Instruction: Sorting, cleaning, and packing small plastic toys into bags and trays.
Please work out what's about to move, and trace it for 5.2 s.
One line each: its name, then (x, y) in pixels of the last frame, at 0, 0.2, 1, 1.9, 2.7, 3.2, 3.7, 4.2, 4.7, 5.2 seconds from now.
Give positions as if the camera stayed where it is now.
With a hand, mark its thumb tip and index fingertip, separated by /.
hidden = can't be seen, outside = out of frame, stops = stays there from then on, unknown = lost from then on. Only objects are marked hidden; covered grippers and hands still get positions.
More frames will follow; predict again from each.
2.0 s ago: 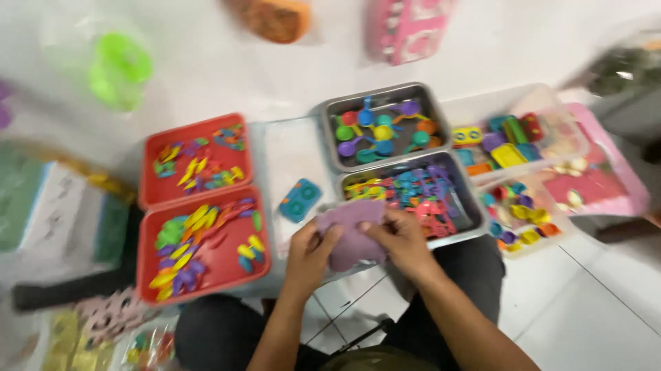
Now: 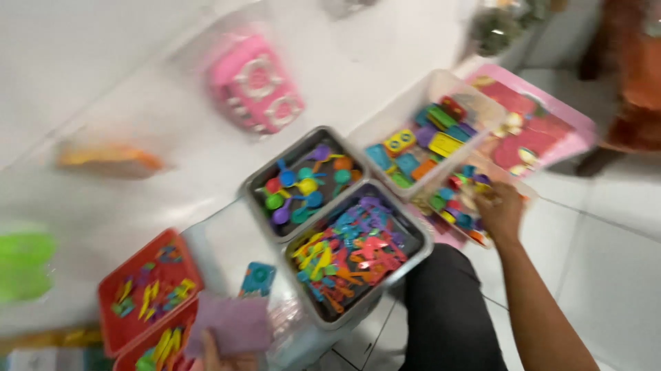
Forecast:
purple cleaning cloth: hidden (205, 296) (237, 268) (230, 274) (225, 273) (232, 269) (223, 271) (247, 274) (247, 269) (240, 274)
yellow toy pot: hidden (432, 191) (226, 252) (214, 261) (226, 278) (237, 264) (243, 252) (239, 275) (243, 260) (249, 249)
right hand: (475, 194)/(482, 190) (428, 200)/(442, 175) (235, 273)/(218, 245) (225, 281)/(206, 257) (238, 293)/(216, 270) (244, 286)/(228, 254) (245, 276)/(240, 246) (246, 293)/(227, 265) (247, 280)/(239, 249) (254, 271)/(252, 242)

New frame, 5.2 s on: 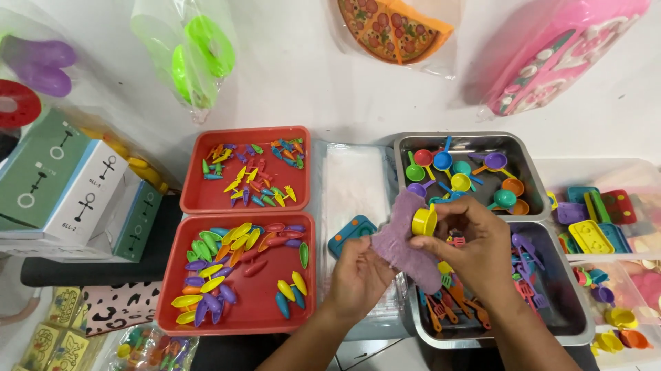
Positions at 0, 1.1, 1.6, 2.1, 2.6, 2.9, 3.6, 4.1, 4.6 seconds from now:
purple cleaning cloth: (406, 239) (389, 262) (415, 261) (411, 250) (399, 243) (400, 253) (381, 220) (384, 246) (383, 222)
yellow toy pot: (424, 221) (395, 251) (427, 227) (429, 229) (414, 240) (412, 246) (406, 232) (405, 233) (402, 226)
left hand: (370, 238)/(407, 227) (387, 247)/(391, 230) (405, 242)/(426, 236) (405, 240)/(412, 239) (392, 236)/(392, 221) (391, 243)/(392, 227) (385, 238)/(383, 221) (383, 240)/(379, 228) (381, 238)/(381, 212)
right hand: (414, 244)/(434, 216) (396, 282)/(398, 236) (424, 247)/(428, 206) (429, 242)/(432, 236) (407, 250)/(413, 230) (406, 256)/(410, 237) (405, 259)/(409, 219) (410, 242)/(420, 213) (402, 247)/(401, 219)

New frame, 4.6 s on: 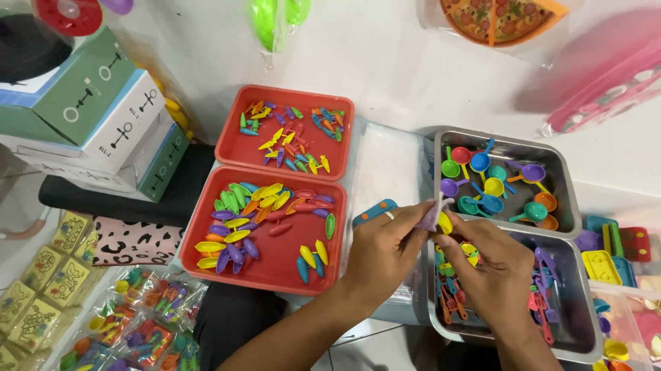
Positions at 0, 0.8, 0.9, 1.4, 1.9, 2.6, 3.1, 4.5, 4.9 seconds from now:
purple cleaning cloth: (432, 214) (333, 187) (332, 189) (337, 178) (410, 198) (419, 231) (426, 236) (407, 214) (333, 152)
yellow toy pot: (444, 223) (406, 205) (393, 205) hidden hidden (361, 196) stops
left hand: (426, 230)/(432, 204) (276, 154)/(339, 147) (281, 153)/(338, 147) (287, 142)/(330, 148) (363, 166)/(394, 182) (417, 217)/(403, 233) (434, 234)/(414, 235) (402, 229)/(402, 222) (331, 155)/(330, 146)
right hand: (440, 244)/(445, 215) (409, 200)/(413, 193) (398, 199)/(403, 192) (396, 218)/(388, 191) (416, 189)/(422, 186) (423, 235)/(445, 199) (436, 242)/(445, 230) (474, 218)/(479, 200) (527, 214)/(550, 203)

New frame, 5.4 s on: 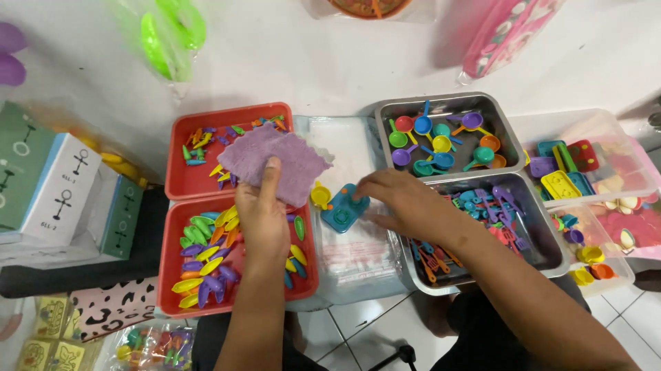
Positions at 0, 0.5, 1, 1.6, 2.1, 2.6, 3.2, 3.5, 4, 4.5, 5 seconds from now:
purple cleaning cloth: (275, 163) (254, 168) (270, 167) (301, 178) (326, 173) (326, 173) (336, 178) (355, 186) (369, 192) (393, 219) (372, 212)
blue toy stove: (345, 208) (351, 206) (349, 189) (346, 163) stops
blue toy frying pan: (443, 160) (443, 160) (443, 160) (443, 160) (443, 160) (443, 160) (420, 155) (405, 152) (384, 191) (384, 204) (385, 219)
left hand: (273, 161)/(270, 156) (254, 162)/(255, 160) (271, 162)/(273, 163) (309, 169)/(308, 176) (328, 176)/(328, 202) (330, 178)/(331, 203) (338, 183)/(341, 202) (355, 193)/(359, 209) (371, 215)/(373, 222) (389, 240)/(386, 228) (370, 228)/(372, 211)
right hand: (376, 220)/(361, 198) (365, 216)/(353, 197) (326, 206)/(335, 181) (444, 151)/(446, 142) (414, 150)/(411, 149) (446, 159)/(436, 148) (444, 146)/(447, 139) (428, 186)/(410, 159) (389, 210)/(390, 203) (425, 240)/(418, 235) (411, 250)/(402, 232)

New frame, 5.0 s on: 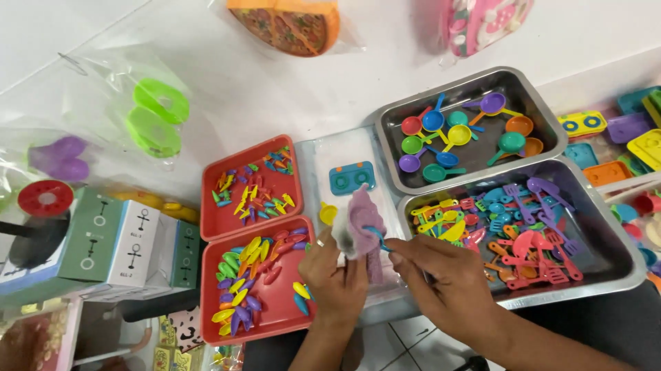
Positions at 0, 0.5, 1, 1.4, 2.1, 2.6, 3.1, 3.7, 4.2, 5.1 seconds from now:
purple cleaning cloth: (362, 227) (369, 222) (364, 216) (376, 229) (385, 219) (387, 239) (303, 197) (284, 195) (288, 192) (326, 195)
blue toy frying pan: (374, 233) (375, 228) (382, 219) (387, 232) (405, 221) (401, 236) (397, 250) (363, 199) stops
left hand: (362, 243)/(360, 226) (373, 240)/(381, 230) (363, 235)/(369, 231) (369, 250)/(362, 236) (380, 232)/(391, 226) (392, 251)/(382, 259) (292, 198)/(307, 182) (276, 190)/(280, 186) (287, 187)/(289, 184) (319, 195)/(330, 194)
right hand: (400, 263)/(387, 246) (399, 254)/(385, 242) (395, 247)/(385, 243) (397, 239)/(390, 229) (398, 254)/(398, 256) (408, 234)/(402, 217) (398, 245)/(391, 238) (420, 198)/(413, 175) (475, 194)/(469, 184) (500, 168)/(502, 156)

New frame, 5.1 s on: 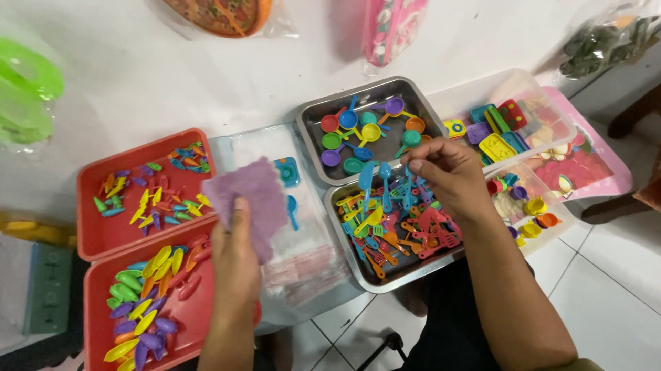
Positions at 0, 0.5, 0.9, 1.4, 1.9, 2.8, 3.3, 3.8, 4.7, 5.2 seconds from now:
purple cleaning cloth: (249, 204) (293, 215) (211, 204) (258, 206) (257, 217) (316, 212) (339, 233) (337, 231) (304, 210) (321, 221)
blue toy utensil set: (386, 183) (350, 231) (344, 233) (348, 207) (286, 237) (332, 204) (343, 199) (340, 198) (334, 197) (319, 193)
left hand: (242, 203)/(253, 203) (307, 218)/(301, 207) (199, 203)/(213, 194) (241, 200)/(259, 192) (274, 222)/(273, 202) (300, 227)/(321, 223) (328, 228)/(323, 238) (323, 236)/(326, 226) (288, 213)/(300, 219) (315, 229)/(314, 216)
right hand: (411, 168)/(412, 157) (364, 183)/(368, 159) (342, 249)/(348, 222) (368, 213)/(356, 205) (324, 223)/(293, 233) (338, 198)/(332, 184) (343, 215)/(343, 202) (338, 213)/(333, 200) (350, 191)/(343, 186) (339, 206)/(340, 192)

